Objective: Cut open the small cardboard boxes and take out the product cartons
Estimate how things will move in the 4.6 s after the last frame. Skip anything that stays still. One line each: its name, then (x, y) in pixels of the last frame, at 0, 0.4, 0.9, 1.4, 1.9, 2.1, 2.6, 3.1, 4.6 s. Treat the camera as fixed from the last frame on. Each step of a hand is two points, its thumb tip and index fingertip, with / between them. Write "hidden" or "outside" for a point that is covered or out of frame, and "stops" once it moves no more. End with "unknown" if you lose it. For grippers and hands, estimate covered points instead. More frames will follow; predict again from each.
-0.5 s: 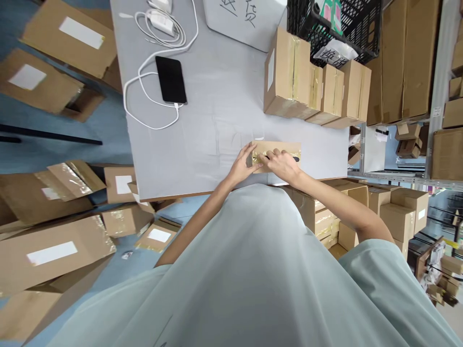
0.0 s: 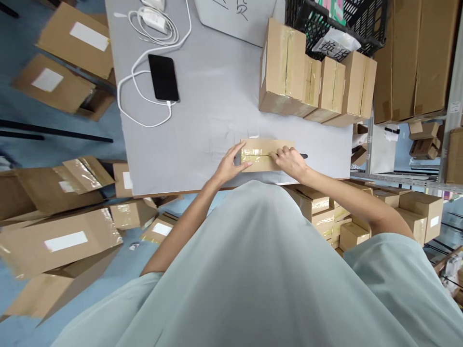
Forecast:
small taped cardboard box: (266, 155) (268, 155) (266, 155) (266, 154) (268, 155) (263, 156) (274, 155) (283, 148) (283, 147)
red and black utility knife: (288, 155) (313, 154) (303, 152) (306, 151) (299, 159) (294, 159) (301, 154) (308, 145) (268, 155)
left hand: (251, 163)/(244, 143) (253, 162)/(241, 143) (253, 161)/(238, 143) (255, 159)/(243, 142) (269, 157)/(262, 141) (252, 156)/(243, 139) (254, 158)/(249, 145) (260, 140)/(257, 131) (262, 138)/(262, 136)
right hand: (280, 157)/(274, 154) (311, 157)/(297, 152) (304, 153)/(295, 152) (306, 154)/(303, 150) (296, 153)/(297, 157) (289, 152)/(290, 156) (295, 152)/(293, 151) (308, 148)/(306, 142) (272, 164)/(269, 150)

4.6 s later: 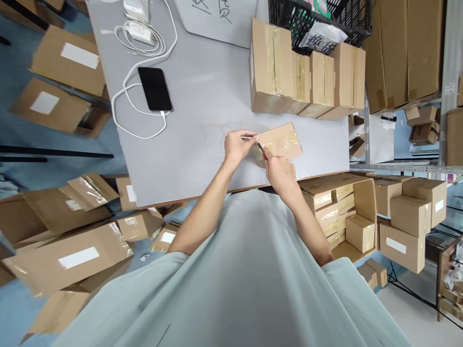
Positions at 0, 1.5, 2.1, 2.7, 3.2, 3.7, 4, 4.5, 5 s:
small taped cardboard box: (279, 145) (277, 139) (274, 138) (275, 139) (277, 142) (276, 141) (276, 141) (278, 144) (261, 153)
red and black utility knife: (264, 154) (305, 153) (298, 142) (301, 145) (306, 155) (299, 145) (298, 143) (309, 162) (290, 146)
left hand: (257, 138)/(257, 136) (295, 151)/(296, 138) (293, 150)/(293, 137) (292, 149)/(293, 139) (292, 150)/(293, 142) (291, 150)/(293, 142) (292, 150)/(293, 142) (292, 150)/(294, 143) (250, 160)/(250, 149)
right hand: (269, 163)/(265, 149) (307, 160)/(304, 147) (301, 149)/(298, 135) (306, 155)/(301, 143) (309, 163)/(306, 151) (302, 155)/(299, 142) (302, 155)/(299, 141) (312, 168)/(310, 157) (285, 144)/(287, 150)

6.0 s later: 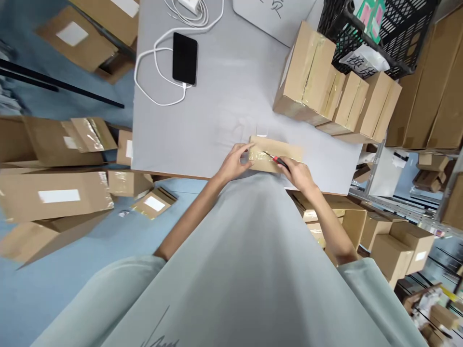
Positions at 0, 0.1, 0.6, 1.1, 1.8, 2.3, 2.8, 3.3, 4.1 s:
small taped cardboard box: (275, 155) (275, 156) (271, 154) (271, 153) (275, 155) (274, 155) (273, 154) (258, 154) (285, 158)
red and black utility knife: (278, 160) (272, 161) (266, 157) (258, 153) (301, 161) (316, 163) (306, 162) (294, 154) (308, 153)
left hand: (254, 162)/(254, 144) (254, 163)/(255, 146) (253, 163)/(256, 145) (253, 163)/(256, 144) (255, 161)/(254, 144) (257, 160)/(252, 143) (257, 158)/(251, 141) (230, 154)/(227, 141) (266, 146)/(265, 137)
right hand: (279, 164)/(277, 159) (272, 165)/(272, 160) (267, 162)/(269, 156) (268, 154)/(265, 155) (307, 163)/(305, 163) (319, 165)/(317, 164) (302, 158)/(302, 164) (293, 151)/(288, 159) (308, 157)/(308, 150)

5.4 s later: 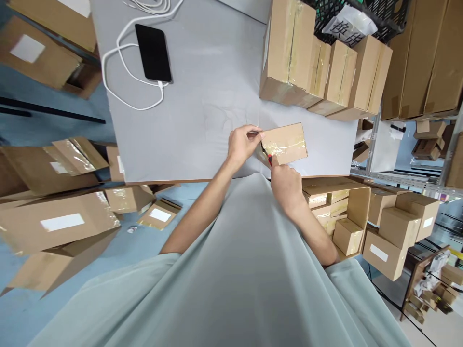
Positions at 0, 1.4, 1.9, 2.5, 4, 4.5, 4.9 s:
small taped cardboard box: (284, 145) (283, 139) (282, 137) (281, 142) (283, 142) (277, 139) (251, 149)
red and black utility knife: hidden (312, 152) (309, 141) (313, 145) (310, 152) (317, 158) (317, 158)
left hand: (263, 135)/(264, 132) (299, 147)/(300, 140) (298, 148)/(300, 140) (296, 149)/(297, 143) (273, 165)/(257, 135) (273, 157)/(250, 130) (243, 150)/(222, 131)

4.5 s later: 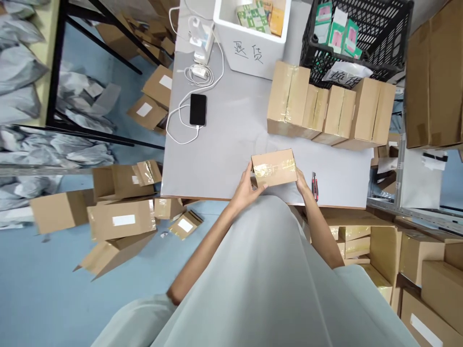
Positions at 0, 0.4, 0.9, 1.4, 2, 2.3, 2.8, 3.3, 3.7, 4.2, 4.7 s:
small taped cardboard box: (274, 168) (218, 177) (201, 171) (231, 161) (263, 165) (269, 167) (280, 171) (275, 173) (271, 176) (263, 177) (263, 177)
left hand: (267, 185)/(250, 160) (238, 177)/(228, 161) (225, 169)/(228, 166) (240, 162)/(243, 160) (240, 187)/(245, 190) (243, 188)/(246, 191) (258, 178)/(256, 178) (241, 179)/(232, 169) (267, 175)/(262, 177) (265, 169)/(265, 164) (259, 163)/(261, 160)
right hand: (293, 163)/(285, 165) (278, 170)/(279, 168) (271, 176)/(273, 170) (291, 171)/(293, 169) (294, 148)/(296, 151) (296, 148)/(296, 148) (278, 178)/(276, 176) (297, 182)/(299, 178) (281, 177)/(280, 179) (280, 176)/(277, 166) (279, 177)/(277, 164)

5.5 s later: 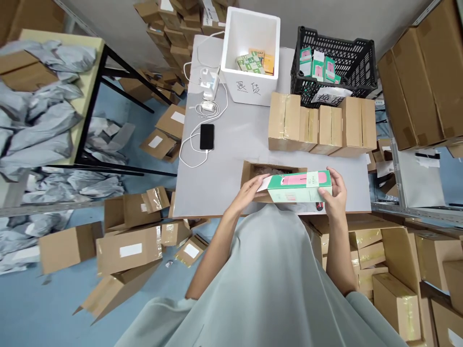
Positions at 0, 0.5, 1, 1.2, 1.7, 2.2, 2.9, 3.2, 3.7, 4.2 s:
green and pink product carton: (298, 187) (293, 187) (281, 190) (279, 191) (275, 193) (279, 192) (272, 179) (275, 169) (271, 171) (267, 176)
left hand: (264, 177)/(270, 176) (255, 182)/(261, 170) (265, 182)/(270, 177) (262, 181)/(265, 177) (264, 182)/(260, 182) (270, 185)/(273, 175) (264, 160)/(260, 154) (265, 179)/(266, 170) (272, 193)/(265, 179) (256, 198)/(257, 182)
right hand: (319, 188)/(327, 169) (318, 182)/(312, 177) (297, 191)/(286, 189) (294, 193)/(281, 194) (293, 194)/(279, 195) (293, 195)/(275, 203) (274, 203)/(286, 180) (280, 193)/(283, 176) (270, 191)/(281, 171) (269, 193)/(278, 171)

